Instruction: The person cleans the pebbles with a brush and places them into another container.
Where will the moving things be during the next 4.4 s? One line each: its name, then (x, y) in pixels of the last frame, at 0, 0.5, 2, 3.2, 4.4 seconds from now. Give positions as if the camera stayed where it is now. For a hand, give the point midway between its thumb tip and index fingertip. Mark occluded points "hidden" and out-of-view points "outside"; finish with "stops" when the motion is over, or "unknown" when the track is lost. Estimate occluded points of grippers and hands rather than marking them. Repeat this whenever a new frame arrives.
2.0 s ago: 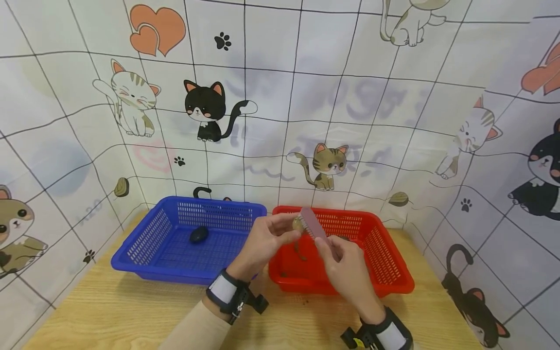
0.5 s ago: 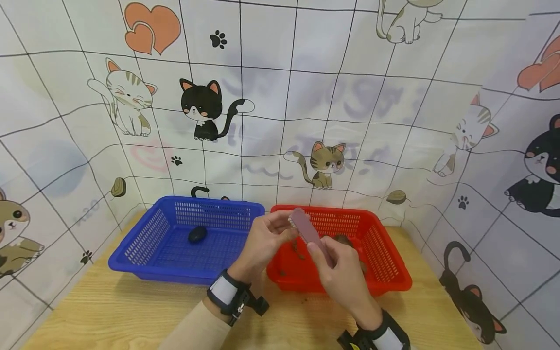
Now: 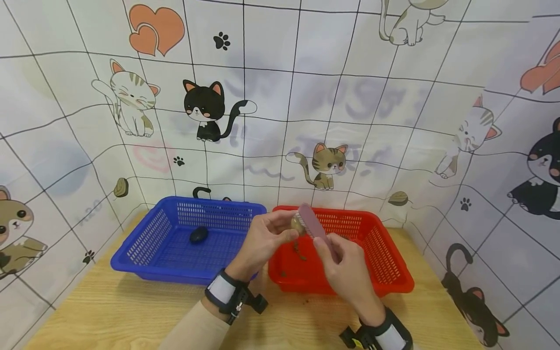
pink brush with white bristles: (315, 227) (310, 235) (337, 230) (341, 228) (338, 234)
round tan pebble: (297, 224) hidden (292, 215) (246, 208) hidden
left hand: (305, 223) (306, 221) (296, 209) (261, 211) (226, 241)
right hand: (318, 248) (314, 254) (342, 253) (342, 244) (341, 248)

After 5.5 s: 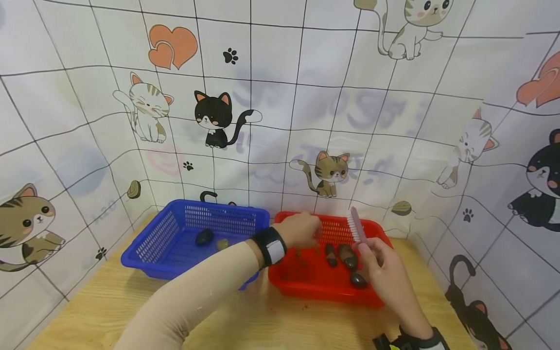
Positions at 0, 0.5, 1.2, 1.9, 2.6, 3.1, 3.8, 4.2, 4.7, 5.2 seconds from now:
pink brush with white bristles: (359, 229) (366, 227) (366, 227) (367, 227) (363, 228) (362, 229) (348, 234) (338, 236) (323, 243) (322, 243)
long flat dark pebble: (331, 255) (331, 255) (335, 258) (331, 256) (322, 257) (321, 234) (306, 220) (307, 227) (306, 239) (307, 237)
left hand: (321, 243) (340, 255) (335, 262) (333, 257) (330, 253) (318, 240) (310, 229) (311, 237) (315, 243) (314, 236)
right hand: (360, 245) (368, 243) (367, 243) (367, 243) (364, 244) (362, 243) (351, 246) (343, 246) (329, 252) (327, 251)

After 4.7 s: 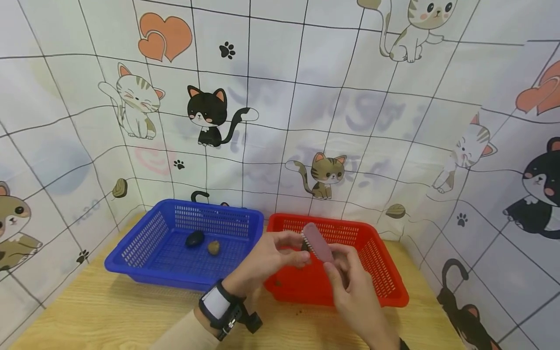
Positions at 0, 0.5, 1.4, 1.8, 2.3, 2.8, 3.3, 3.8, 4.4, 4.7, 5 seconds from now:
pink brush with white bristles: (321, 247) (320, 247) (320, 241) (312, 243) (310, 242) (309, 233) (305, 237) (303, 230) (305, 228) (307, 227) (307, 235)
long flat dark pebble: (305, 244) (306, 241) (304, 239) (298, 234) (296, 233) (294, 230) (295, 235) (294, 230) (295, 234) (295, 233) (292, 229)
left hand: (313, 247) (312, 240) (311, 240) (306, 236) (304, 234) (302, 231) (305, 235) (302, 231) (303, 233) (302, 233) (299, 229)
right hand: (328, 257) (325, 255) (324, 251) (317, 253) (315, 253) (313, 245) (310, 248) (315, 249) (306, 242) (309, 239) (311, 248)

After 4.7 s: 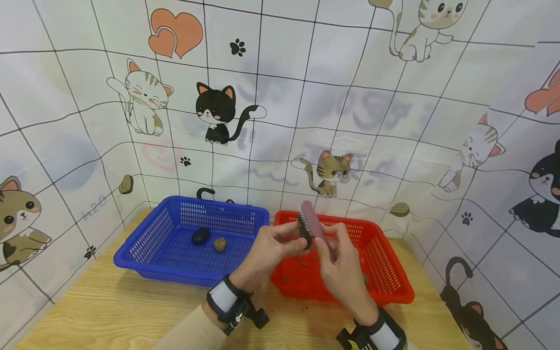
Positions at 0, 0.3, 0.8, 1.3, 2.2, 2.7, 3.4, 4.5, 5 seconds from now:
pink brush with white bristles: (316, 225) (316, 232) (311, 237) (316, 228) (317, 227) (322, 234) (323, 236) (327, 238) (321, 240)
right hand: (318, 237) (319, 245) (315, 250) (320, 242) (322, 240) (328, 245) (331, 248) (334, 250) (329, 252)

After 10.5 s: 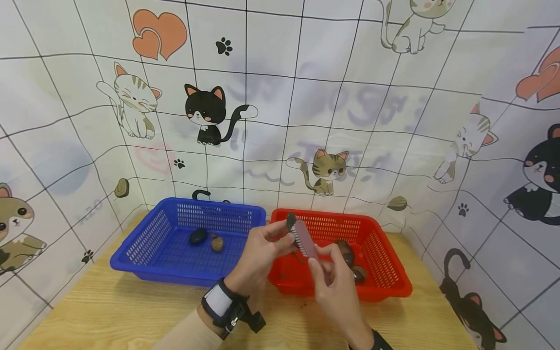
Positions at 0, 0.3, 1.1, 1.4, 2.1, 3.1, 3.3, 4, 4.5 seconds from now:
pink brush with white bristles: (305, 243) (309, 237) (311, 234) (307, 249) (339, 227) (339, 231) (338, 230) (338, 230) (344, 228)
long flat dark pebble: (292, 227) (303, 246) (302, 242) (295, 232) (303, 239) (289, 230) (274, 221) (239, 231) (234, 253)
left hand: (299, 228) (307, 239) (308, 239) (305, 236) (312, 235) (297, 229) (280, 221) (246, 235) (240, 249)
right hand: (312, 256) (314, 251) (316, 249) (313, 262) (343, 240) (345, 242) (343, 243) (345, 243) (350, 240)

